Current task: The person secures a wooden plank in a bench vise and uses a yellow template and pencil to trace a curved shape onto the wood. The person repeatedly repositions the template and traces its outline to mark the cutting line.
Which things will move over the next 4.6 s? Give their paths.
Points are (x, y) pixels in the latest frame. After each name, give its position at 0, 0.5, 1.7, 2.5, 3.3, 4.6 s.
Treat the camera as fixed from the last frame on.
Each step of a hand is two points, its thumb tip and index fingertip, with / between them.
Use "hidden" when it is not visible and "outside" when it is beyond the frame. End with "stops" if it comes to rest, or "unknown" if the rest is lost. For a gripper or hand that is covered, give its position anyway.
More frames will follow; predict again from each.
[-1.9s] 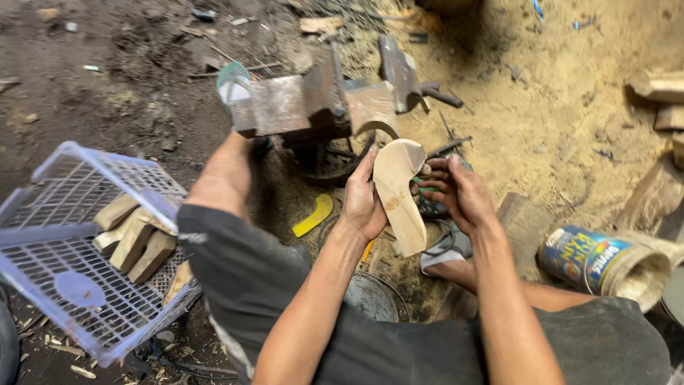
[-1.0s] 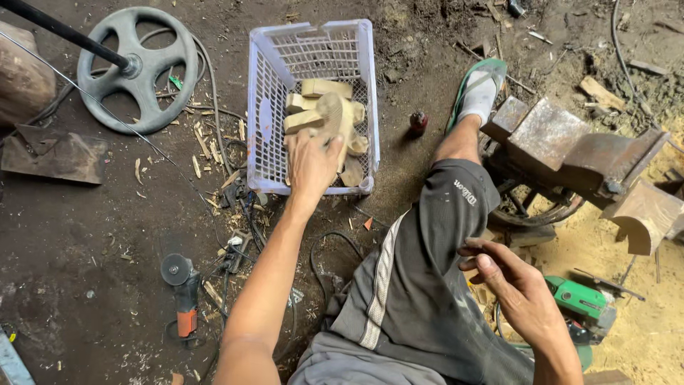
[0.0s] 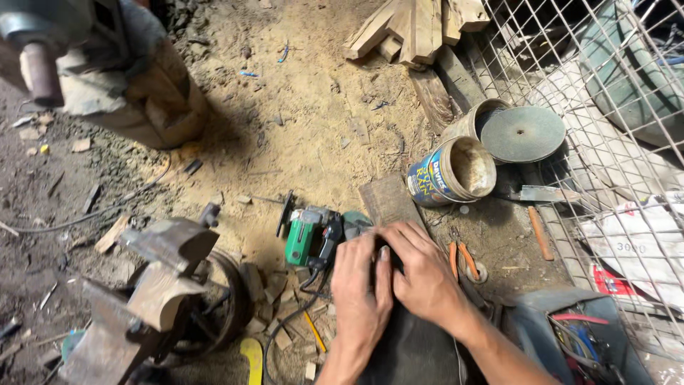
long wooden plank with knot: (427, 27) (427, 27) (442, 26) (342, 73) outside outside
left hand: (383, 252)/(374, 230) (384, 169)/(371, 164) (346, 256)/(342, 255) (323, 136)/(332, 136) outside outside
right hand: (387, 255)/(377, 232) (411, 156)/(405, 152) (428, 65)/(470, 46) (435, 185)/(379, 183) outside/(202, 369) outside

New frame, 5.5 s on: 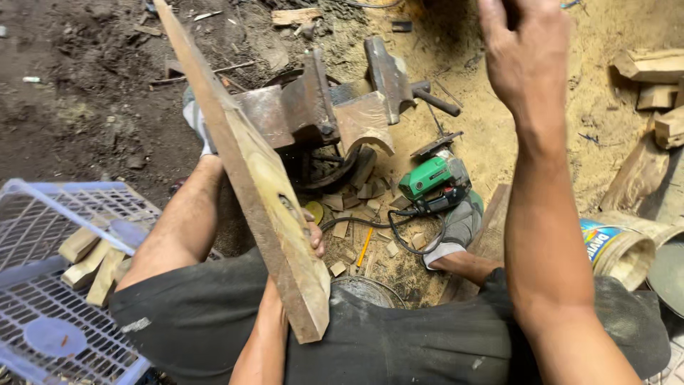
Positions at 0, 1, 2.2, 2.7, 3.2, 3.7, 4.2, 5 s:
long wooden plank with knot: (260, 182) (257, 171) (263, 170) (268, 177) (238, 174) (215, 189) (187, 209) (302, 166)
green jigsaw: (435, 182) (405, 226) (397, 258) stops
metal vise handle: (435, 101) (435, 101) (405, 78) (423, 91) (391, 77) (402, 130) (408, 110) (408, 110)
wood offcut with arched notch: (363, 121) (363, 121) (363, 121) (363, 121) (363, 121) (363, 121) (332, 130) hidden
left hand: (284, 229)/(309, 219) (277, 210)/(318, 200) (283, 213)/(321, 201) (273, 192)/(313, 184) (255, 216)/(298, 204) (228, 240)/(275, 218) (214, 250)/(251, 237) (315, 224)/(342, 222)
right hand: (502, 18)/(498, 23) (404, 233)/(399, 233) (419, 130)/(426, 133) (421, 111)/(412, 106) (469, 82)/(445, 102) (420, 149)/(389, 161) (359, 134)/(354, 144) (327, 189)/(321, 174)

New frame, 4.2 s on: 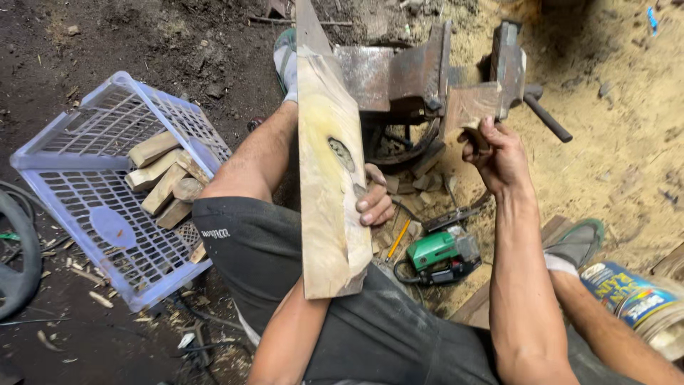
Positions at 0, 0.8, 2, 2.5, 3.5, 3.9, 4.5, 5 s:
long wooden plank with knot: (329, 134) (428, 134) (472, 129) (469, 122) (475, 119) (478, 116) (486, 117) (486, 116)
wood offcut with arched notch: (471, 109) hidden (395, 187) stops
left hand: (337, 182)/(378, 182) (418, 194)/(442, 202) (444, 174)/(445, 168) (445, 169)/(433, 159) (453, 170)/(446, 160) (453, 167)/(451, 158) (437, 151)/(455, 147) (445, 149)/(464, 148)
right hand: (491, 123)/(479, 131) (457, 163)/(440, 149) (475, 172)/(495, 141) (479, 184)/(494, 147) (502, 210)/(514, 175) (484, 196)/(485, 170) (494, 191)/(498, 170) (523, 182)/(490, 188)

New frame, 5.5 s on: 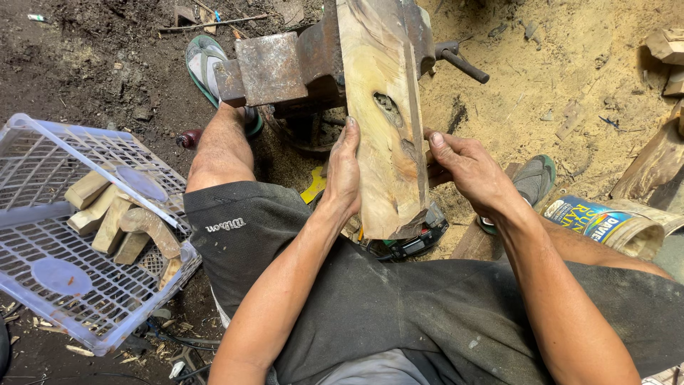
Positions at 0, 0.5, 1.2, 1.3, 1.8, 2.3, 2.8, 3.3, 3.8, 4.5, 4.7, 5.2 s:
long wooden plank with knot: (382, 80) (383, 80) (372, 96) (363, 100) (387, 94) (375, 83) (384, 81) (379, 85) (380, 84) (381, 90) (379, 93) (378, 78)
metal vise handle: (463, 64) (463, 64) (463, 64) (463, 64) (463, 64) (463, 64) (463, 64) (463, 64) (463, 64) (463, 64) (450, 72) (437, 35)
left hand: (350, 120)/(372, 111) (347, 119)/(378, 114) (357, 125)/(391, 136) (363, 138)/(399, 149) (350, 117)/(393, 130) (339, 122)/(361, 117) (337, 128)/(353, 119) (339, 130)/(355, 122) (341, 130)/(351, 123) (360, 126)/(360, 126) (358, 124)/(355, 126) (358, 111)/(361, 119)
right hand: (435, 136)/(419, 136) (434, 134)/(416, 145) (441, 146)/(403, 142) (444, 142)/(405, 140) (446, 131)/(417, 125) (417, 164)/(413, 124) (418, 161)/(418, 123) (416, 156)/(410, 124) (415, 155)/(407, 125) (412, 154)/(405, 129) (465, 93)/(469, 82) (431, 112)/(439, 113)

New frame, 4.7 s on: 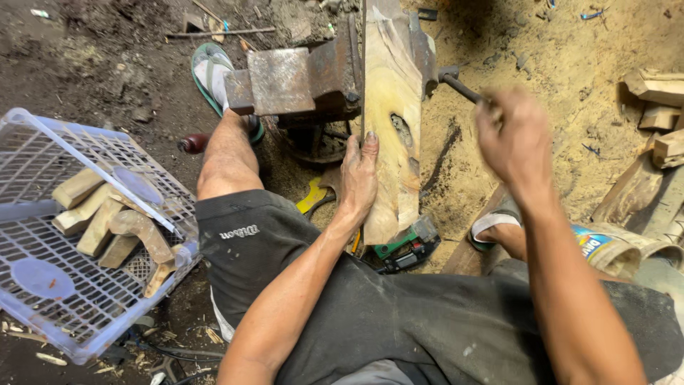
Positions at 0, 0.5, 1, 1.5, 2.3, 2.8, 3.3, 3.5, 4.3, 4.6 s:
long wooden plank with knot: (391, 105) (392, 91) (389, 88) (387, 94) (386, 96) (388, 97) stops
metal vise handle: (465, 90) (446, 52) (468, 87) (439, 57) (443, 38) (445, 62) (441, 50) (464, 96) (444, 82) (465, 77)
left hand: (371, 135)/(365, 135) (372, 122)/(372, 129) (371, 120)/(376, 129) (369, 129)/(372, 137) (364, 130)/(374, 139) (367, 129)/(377, 137) (363, 130)/(376, 140) (367, 133)/(376, 143) stops
right hand: (476, 110)/(480, 100) (435, 125)/(443, 126) (449, 42)/(435, 54) (476, 53)/(443, 79) outside/(458, 12) (475, 81)/(448, 103) (492, 19)/(460, 29) (504, 52)/(478, 60) (434, 35)/(434, 15) (449, 75)/(433, 88)

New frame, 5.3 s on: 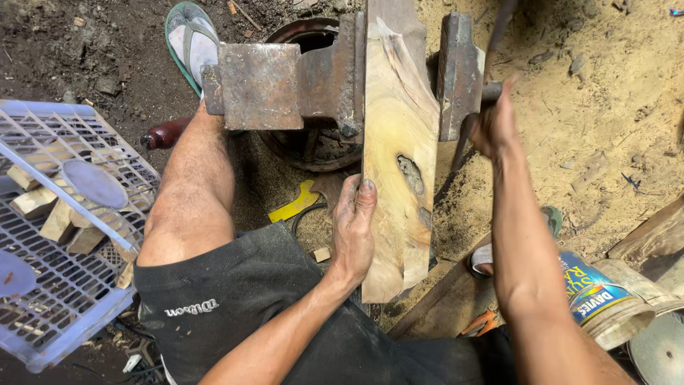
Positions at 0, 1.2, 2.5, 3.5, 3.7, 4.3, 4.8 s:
long wooden plank with knot: (401, 134) (404, 141) (415, 147) (413, 139) stops
metal vise handle: (486, 80) (505, 70) (493, 102) (482, 150) stops
yellow curved template: (295, 203) (295, 203) (295, 203) (295, 203) (295, 203) (307, 204) (373, 294)
left hand: (366, 188)/(377, 181) (370, 188)/(381, 182) (412, 207)/(395, 182) (296, 207)/(295, 195) (295, 208)/(294, 193) (270, 211)/(277, 191) (338, 211)/(337, 177)
right hand: (523, 68)/(486, 103) (534, 81)/(491, 65) (478, 148)/(462, 177) (367, 276)/(370, 266) (342, 262)/(348, 253) (332, 247)/(334, 232) (338, 252)/(337, 248)

